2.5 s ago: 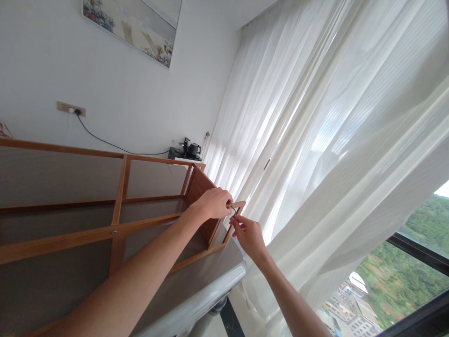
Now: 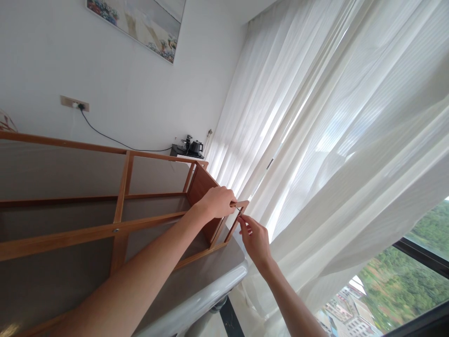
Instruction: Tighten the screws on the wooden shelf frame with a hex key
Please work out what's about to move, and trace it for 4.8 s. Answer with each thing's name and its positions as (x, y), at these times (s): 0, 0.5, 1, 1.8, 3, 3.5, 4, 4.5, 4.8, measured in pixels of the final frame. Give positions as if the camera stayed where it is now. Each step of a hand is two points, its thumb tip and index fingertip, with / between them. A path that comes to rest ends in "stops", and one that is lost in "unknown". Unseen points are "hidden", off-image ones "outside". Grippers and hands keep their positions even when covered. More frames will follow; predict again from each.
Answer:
right hand: (241, 220)/(236, 219) (246, 218)/(238, 215) (234, 219)/(230, 226) (240, 219)/(236, 219) (234, 219)/(231, 224) (238, 220)/(234, 221) (250, 216)/(241, 212) (231, 219)/(229, 225) (232, 220)/(231, 225)

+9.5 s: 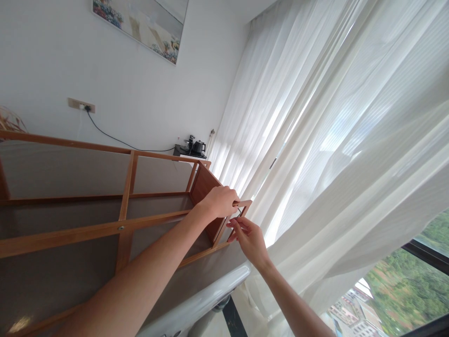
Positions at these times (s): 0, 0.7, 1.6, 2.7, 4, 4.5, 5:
right hand: (233, 219)/(230, 225) (243, 217)/(238, 221) (236, 220)/(234, 226) (242, 218)/(240, 226) (251, 217)/(245, 218) (239, 218)/(238, 226) (242, 219)/(239, 225)

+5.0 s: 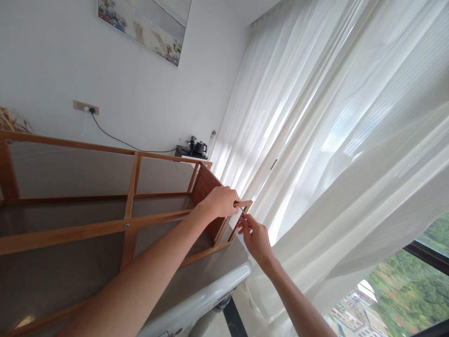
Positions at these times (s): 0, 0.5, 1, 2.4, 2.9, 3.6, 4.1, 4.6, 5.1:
right hand: (242, 219)/(239, 225) (247, 217)/(241, 219) (240, 217)/(237, 224) (254, 218)/(244, 217) (240, 218)/(237, 224) (250, 219)/(243, 220) (243, 217)/(240, 224) (245, 217)/(241, 221) (255, 217)/(246, 214)

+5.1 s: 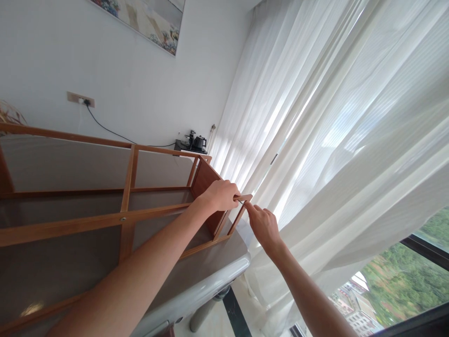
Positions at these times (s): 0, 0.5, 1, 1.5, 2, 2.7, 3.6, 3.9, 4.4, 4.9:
right hand: (254, 211)/(246, 208) (258, 212)/(246, 206) (244, 212)/(242, 216) (248, 212)/(243, 214) (255, 211)/(246, 207) (259, 210)/(248, 205) (245, 211)/(245, 217) stops

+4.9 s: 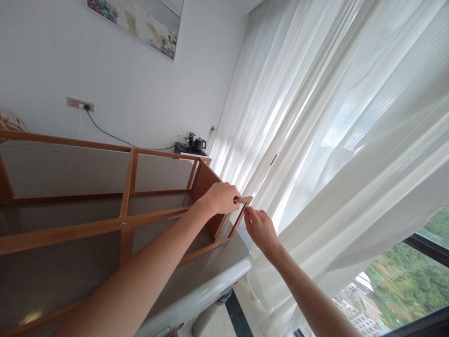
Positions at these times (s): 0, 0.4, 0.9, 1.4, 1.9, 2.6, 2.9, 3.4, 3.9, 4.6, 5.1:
right hand: (247, 212)/(246, 218) (249, 213)/(245, 218) (254, 209)/(247, 208) (253, 210)/(246, 209) (256, 209)/(247, 205) (255, 211)/(247, 207) (257, 211)/(247, 207) (259, 210)/(248, 205) (258, 211)/(249, 206) (260, 213)/(248, 209) (259, 215)/(248, 213)

